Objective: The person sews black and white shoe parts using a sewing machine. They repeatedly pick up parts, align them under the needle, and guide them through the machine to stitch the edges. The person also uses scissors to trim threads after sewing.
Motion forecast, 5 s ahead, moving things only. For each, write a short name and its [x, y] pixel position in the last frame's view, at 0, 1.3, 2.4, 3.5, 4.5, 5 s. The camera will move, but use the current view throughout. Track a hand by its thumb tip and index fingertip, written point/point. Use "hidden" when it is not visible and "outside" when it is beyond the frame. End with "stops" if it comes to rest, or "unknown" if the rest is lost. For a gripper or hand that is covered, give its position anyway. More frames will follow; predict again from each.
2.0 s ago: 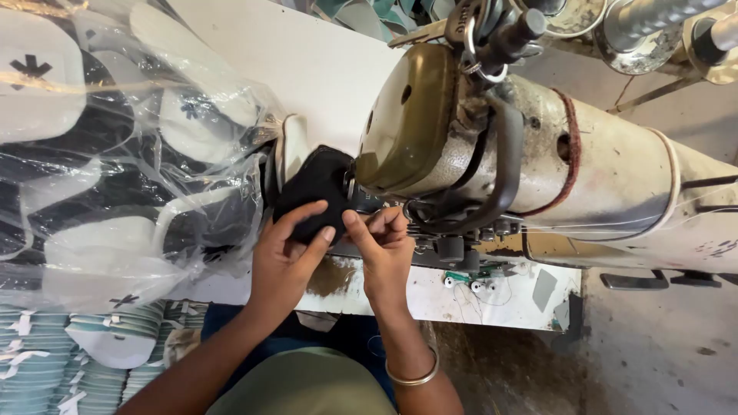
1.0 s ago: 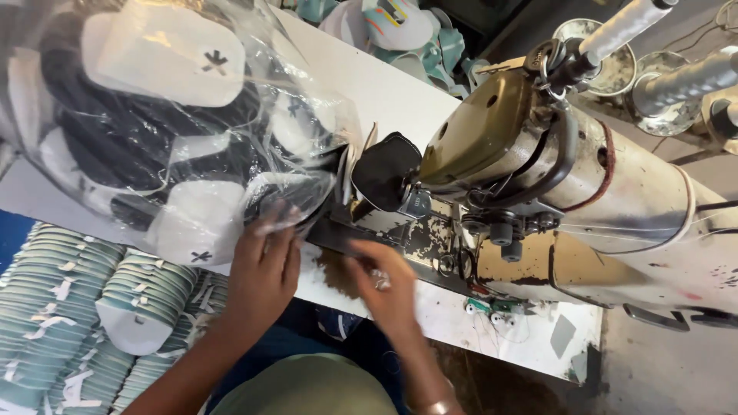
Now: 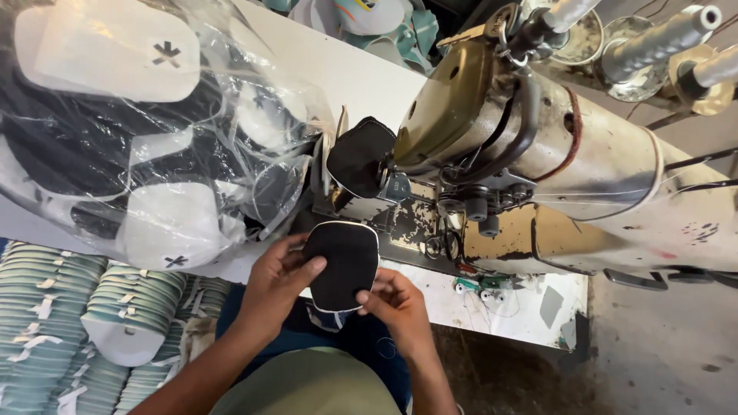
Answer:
black and white shoe part: [341, 265] [362, 231] [355, 170] [345, 187] [351, 160] [351, 160]
left hand: [319, 262]/[315, 238] [386, 271]/[373, 227] [355, 210]/[370, 166] [345, 216]/[336, 188] [365, 213]/[354, 174] unknown
right hand: [362, 295]/[365, 274] [386, 224]/[390, 228] [375, 217]/[395, 227] [391, 204]/[407, 221] [565, 263]/[590, 276] [346, 273]/[361, 252]

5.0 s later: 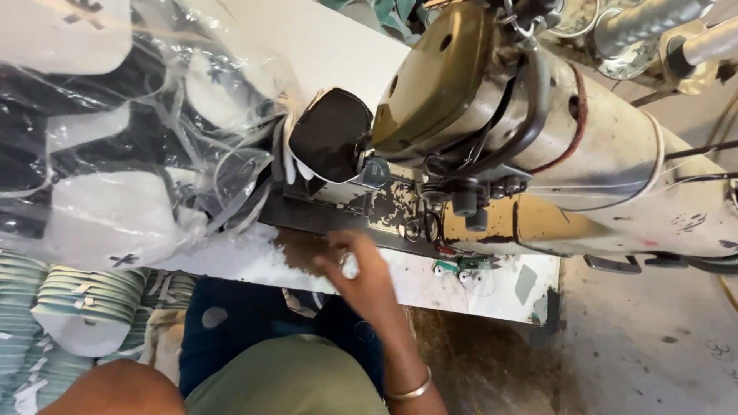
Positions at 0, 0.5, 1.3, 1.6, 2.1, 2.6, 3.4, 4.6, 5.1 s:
black and white shoe part: hidden hidden [292, 286] [290, 281] [295, 277] [298, 286] [323, 244] [325, 162] [321, 141]
right hand: [325, 260]/[340, 237] [206, 210]/[248, 189] [320, 293]/[335, 278] [322, 307]/[327, 289] [333, 309]/[341, 281] [330, 307]/[341, 287] [355, 242]/[349, 240] [349, 211]/[369, 213] [354, 195]/[374, 209]

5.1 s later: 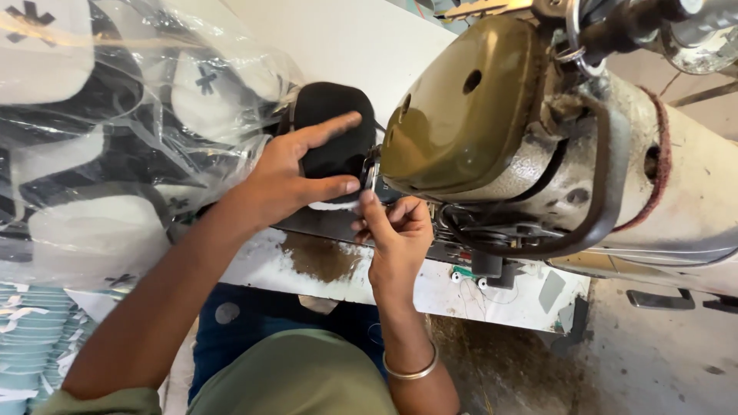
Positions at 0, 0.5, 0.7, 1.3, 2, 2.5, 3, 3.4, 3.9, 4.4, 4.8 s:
black and white shoe part: [332, 143] [313, 161] [312, 168] [326, 166] [345, 120] stops
black and white shoe part: hidden hidden hidden hidden hidden hidden [305, 243] [299, 289] [306, 272] [308, 285] [309, 289]
left hand: [353, 189]/[354, 117] [304, 179]/[291, 149] [305, 192]/[294, 163] [346, 216]/[342, 184] [305, 241]/[301, 217] [287, 188]/[274, 169] [294, 288]/[289, 259] [287, 300]/[293, 276] [305, 296]/[313, 279] [315, 309]/[327, 287] [321, 326]/[326, 290]
right hand: [372, 198]/[394, 214] [370, 199]/[397, 214] [376, 195]/[397, 213] [375, 214]/[396, 219] [626, 290]/[652, 309] [320, 306]/[331, 283] [349, 284]/[336, 257] [333, 297]/[322, 272] [327, 318]/[335, 307] [342, 326]/[350, 305] [344, 319]/[356, 293]

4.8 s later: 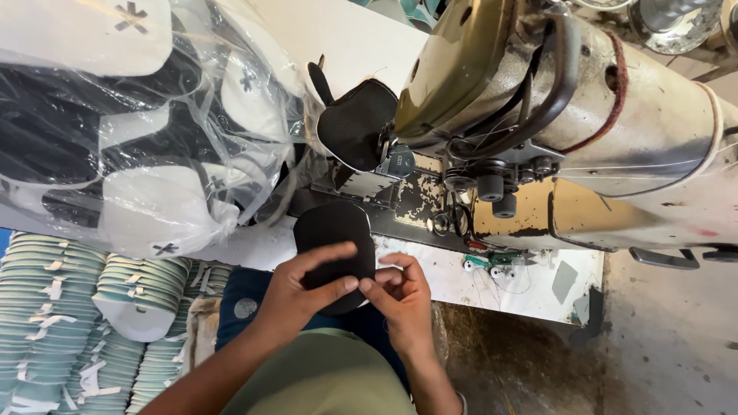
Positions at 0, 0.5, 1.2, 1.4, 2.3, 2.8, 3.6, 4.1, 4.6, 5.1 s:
black and white shoe part: [336, 256] [347, 251] [348, 165] [354, 157] [359, 127] [331, 140] [351, 157] [366, 118] [358, 116] [358, 116]
clear plastic bag of shoe parts: [136, 121] [136, 121] [136, 121] [136, 121] [136, 121] [136, 121] [136, 121] [136, 121] [136, 121] [115, 95]
left hand: [348, 283]/[351, 255] [360, 292]/[369, 253] [372, 199]/[364, 153] [370, 196]/[370, 150] [368, 164]/[378, 117] [343, 174]/[327, 141] [367, 205]/[364, 179] [366, 155]/[370, 133] [285, 244]/[287, 222] [247, 230]/[207, 194]
right hand: [367, 284]/[376, 263] [386, 258]/[378, 249] [384, 179]/[407, 186] [382, 189]/[405, 190] [384, 180]/[403, 196] [377, 183]/[400, 195] [390, 185]/[411, 195] [605, 228]/[636, 242] [380, 225]/[390, 208] [268, 235]/[283, 164]

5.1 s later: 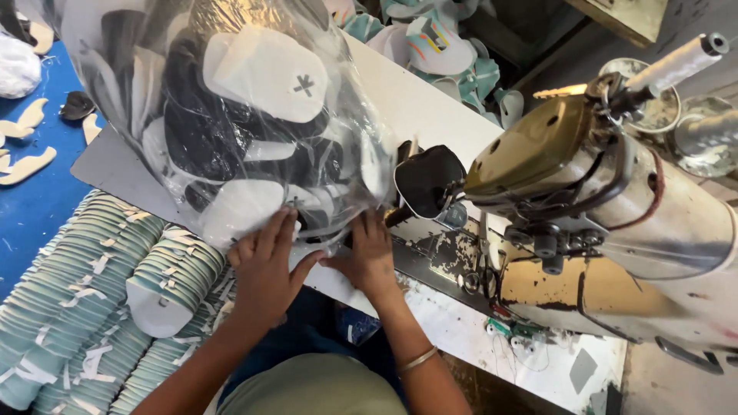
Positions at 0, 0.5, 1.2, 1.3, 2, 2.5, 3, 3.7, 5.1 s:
black and white shoe part: hidden hidden hidden hidden [392, 306] [374, 305] [372, 272] [375, 278] [397, 286]
clear plastic bag of shoe parts: [242, 124] [257, 124] [251, 127] [253, 127] [280, 154] stops
left hand: [316, 254]/[296, 217] [290, 217]/[290, 217] [299, 246]/[284, 231] [316, 279]/[294, 258] [385, 302]/[382, 271] [377, 314]/[370, 263] [379, 295]/[385, 272] [388, 316]/[391, 282] [402, 326]/[415, 283]
right hand: [323, 262]/[355, 206] [296, 269]/[314, 250] [324, 269]/[368, 232] [325, 264]/[378, 224] [408, 322]/[409, 307] [407, 320]/[416, 304] [393, 324]/[416, 306] [404, 319]/[410, 321] [430, 292]/[426, 283]

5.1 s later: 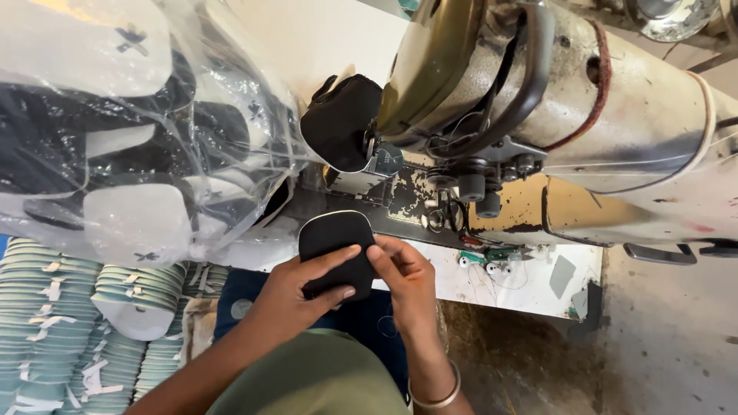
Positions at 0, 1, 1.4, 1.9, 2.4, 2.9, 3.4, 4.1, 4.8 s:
black and white shoe part: [337, 255] [341, 169] [337, 157] [324, 143] [319, 157] [342, 173] [349, 140] [351, 117] [351, 117]
left hand: [348, 297]/[353, 248] [359, 211]/[359, 154] [341, 195]/[355, 136] [350, 188]/[346, 135] [309, 172]/[302, 145] [348, 214]/[343, 194] [359, 179]/[352, 156] [329, 258]/[337, 244] [278, 256]/[266, 232]
right hand: [376, 252]/[373, 241] [369, 205]/[391, 208] [360, 202]/[380, 210] [368, 187]/[387, 202] [370, 183]/[393, 202] [375, 189]/[397, 199] [488, 215]/[512, 219] [400, 144]/[408, 134] [394, 190]/[392, 190]

